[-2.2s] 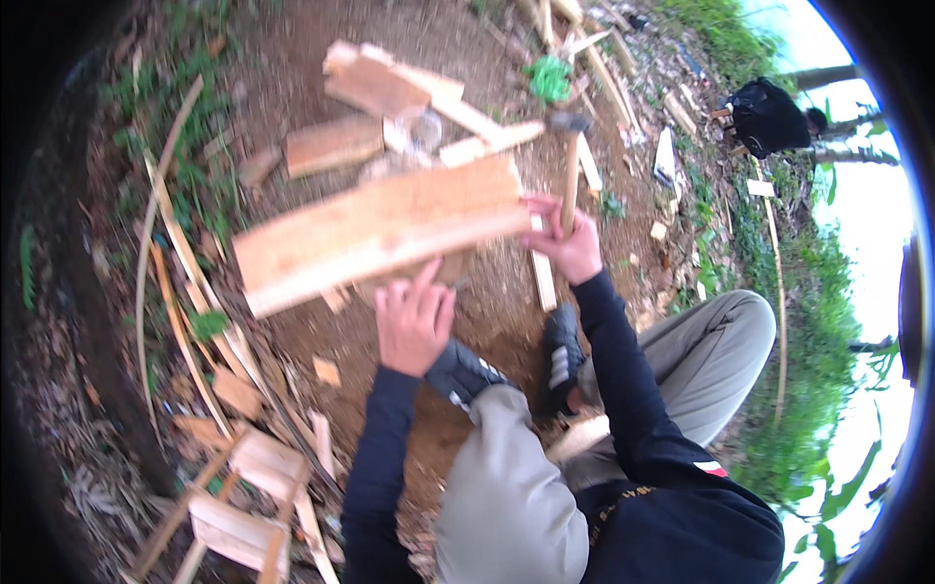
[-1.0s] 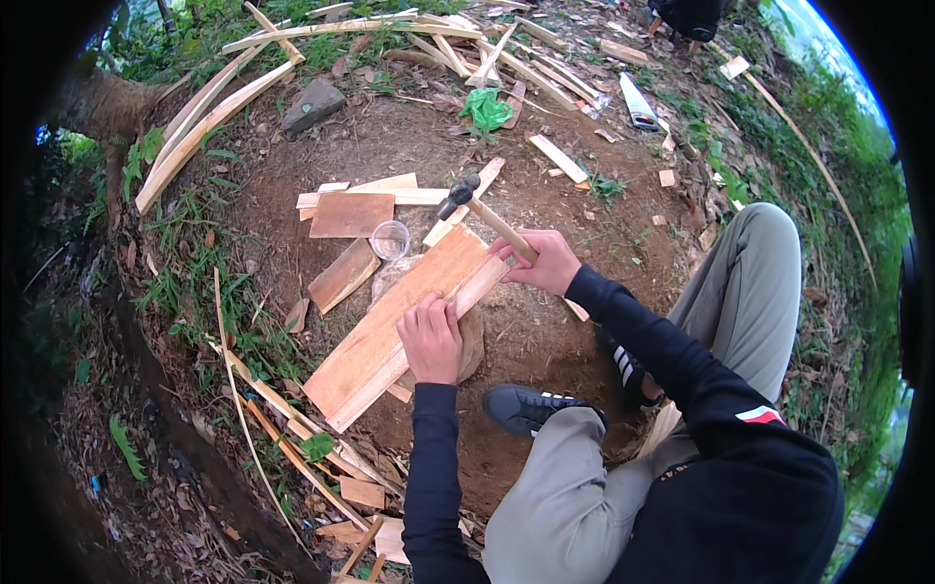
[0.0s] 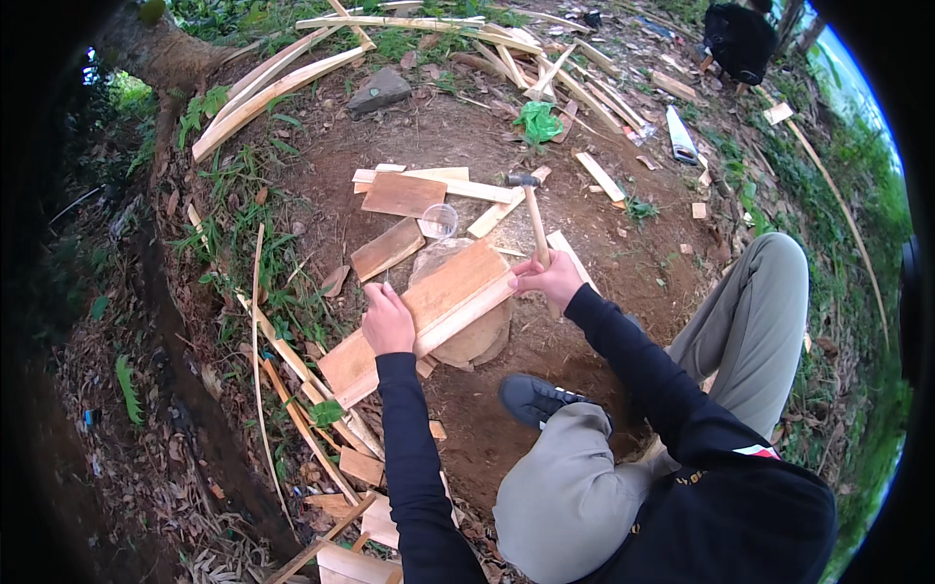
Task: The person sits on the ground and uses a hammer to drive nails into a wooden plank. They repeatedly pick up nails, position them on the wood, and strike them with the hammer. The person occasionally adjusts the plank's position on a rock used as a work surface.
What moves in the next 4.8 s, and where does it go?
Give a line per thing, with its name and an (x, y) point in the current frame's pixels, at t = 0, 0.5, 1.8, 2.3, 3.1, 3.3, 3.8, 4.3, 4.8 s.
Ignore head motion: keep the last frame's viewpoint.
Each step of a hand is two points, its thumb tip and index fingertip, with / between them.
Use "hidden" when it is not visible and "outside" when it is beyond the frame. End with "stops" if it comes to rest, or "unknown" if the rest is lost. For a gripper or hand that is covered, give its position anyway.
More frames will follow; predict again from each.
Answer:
wooden-handled hammer: (535, 219) (517, 223) (525, 236) (532, 240) (532, 239) (532, 238) (560, 269) (548, 289) (546, 289)
left hand: (385, 283)/(383, 290) (459, 290)/(452, 296) (486, 293)/(480, 284) (488, 295)/(484, 286) (491, 293)/(489, 285) (492, 295)/(487, 287) (496, 295)/(494, 286) stops
right hand: (513, 282)/(541, 271) (500, 293)/(514, 283) (498, 294)/(520, 294) (506, 293)/(522, 293) (506, 294)/(529, 292) (506, 295)/(526, 294) (590, 294)/(605, 301) (581, 308)/(601, 300) (580, 308)/(598, 297)

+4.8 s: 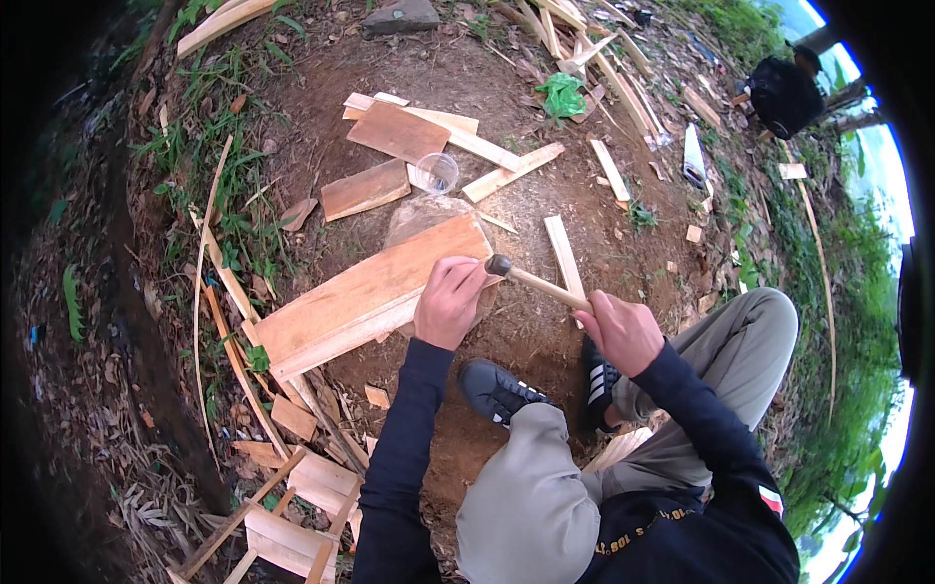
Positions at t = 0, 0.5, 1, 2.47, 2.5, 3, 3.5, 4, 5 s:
wooden-handled hammer: (544, 286) (553, 282) (554, 281) (567, 294) (548, 291) (588, 207) (649, 307) (557, 288) (533, 294)
right hand: (575, 318)/(597, 311) (583, 317)/(602, 311) (583, 314)/(605, 309) (579, 325)/(596, 322) (579, 324)/(596, 322) (611, 255)/(623, 286) (648, 342)/(640, 363) (581, 317)/(598, 323) (556, 329)/(571, 335)

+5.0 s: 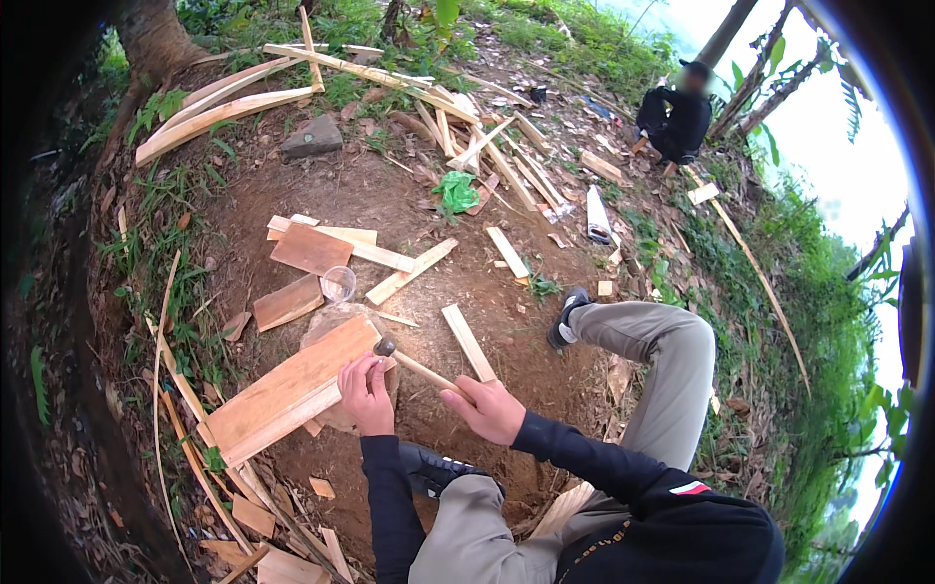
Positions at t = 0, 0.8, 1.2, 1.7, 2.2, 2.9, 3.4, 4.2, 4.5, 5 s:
wooden-handled hammer: (421, 371) (433, 357) (439, 351) (430, 360) (441, 357) (431, 354) (449, 344) (459, 336) (446, 346) (432, 362)
left hand: (381, 364)/(375, 360) (385, 359)/(378, 358) (386, 359)/(380, 356) (386, 360)/(377, 355) (383, 366)/(377, 362) (381, 361)/(376, 358) (383, 345)/(376, 349) (382, 341)/(366, 330) (375, 343)/(363, 331) (375, 346)/(365, 334)
right hand: (445, 396)/(464, 400) (463, 378)/(479, 376) (464, 373)/(480, 372) (461, 373)/(481, 374) (469, 378)/(488, 381) (462, 374)/(481, 376) (472, 363)/(491, 368) (482, 364)/(497, 362) (477, 371)/(483, 373) (468, 378)/(486, 379)

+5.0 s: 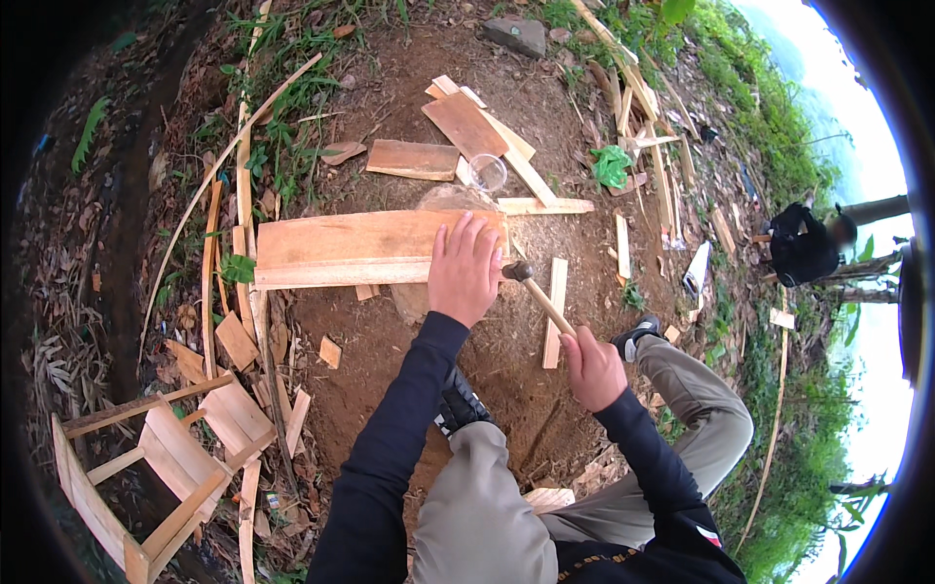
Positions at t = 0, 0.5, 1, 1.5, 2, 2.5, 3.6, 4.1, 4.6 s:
wooden-handled hammer: (545, 302) (559, 306) (568, 301) (542, 294) (571, 292) (548, 304) (552, 301) (554, 309) (552, 292)
left hand: (495, 252)/(493, 235) (497, 252)/(495, 234) (490, 242)/(486, 222) (500, 233)/(484, 198) (499, 231)/(484, 195) (502, 234)/(487, 199) (486, 231)/(463, 195) stops
right hand: (570, 339)/(580, 350) (569, 344)/(581, 356) (577, 343)/(587, 341) (565, 331)/(581, 341) (578, 332)/(592, 340) (573, 335)/(589, 344) (572, 336)/(589, 348) (568, 340)/(585, 347) (576, 321)/(589, 334)

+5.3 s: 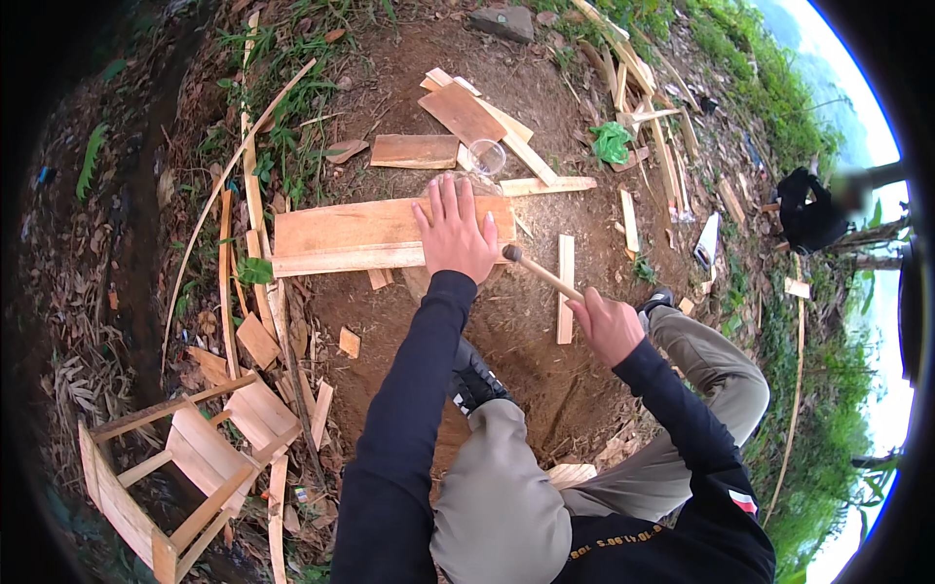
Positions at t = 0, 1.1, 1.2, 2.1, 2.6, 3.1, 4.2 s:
wooden-handled hammer: (548, 277) (571, 260) (574, 266) (601, 270) (591, 275) (608, 275) (581, 268)
long wide wooden plank: (393, 235) (393, 234) (393, 234) (428, 215) (399, 200) (442, 234) (430, 239)
small metal nail: hidden hidden hidden (447, 206) (385, 140) hidden hidden
right hand: (576, 302)/(594, 308) (588, 294)/(608, 299) (585, 296)/(603, 300) (611, 304)/(618, 320) (607, 308)/(615, 320) (620, 308)/(625, 322) (600, 303)/(614, 310)

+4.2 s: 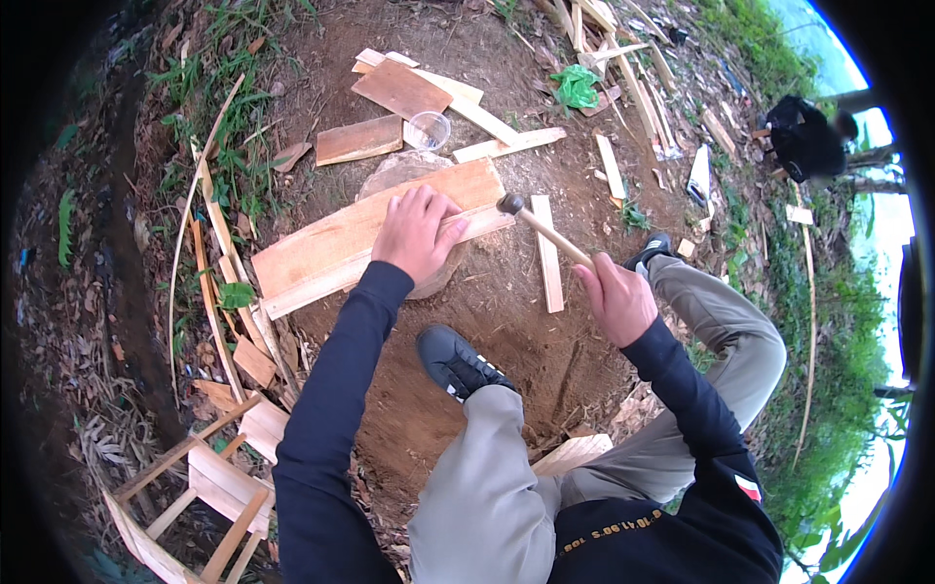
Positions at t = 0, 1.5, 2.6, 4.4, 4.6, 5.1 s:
wooden-handled hammer: (552, 237) (616, 235) (544, 224) (518, 221) (505, 234) (533, 210)
long wide wooden plank: (381, 235) (383, 235) (361, 239) (343, 250) stops
left hand: (463, 224)/(450, 212) (462, 192)/(453, 196) (422, 246)/(382, 189) (437, 225)/(444, 210) stops
right hand: (580, 272)/(598, 278) (602, 273)/(611, 279) (562, 265)/(577, 282) (548, 252)/(568, 260) (540, 263)/(561, 270) (548, 254)/(568, 262)

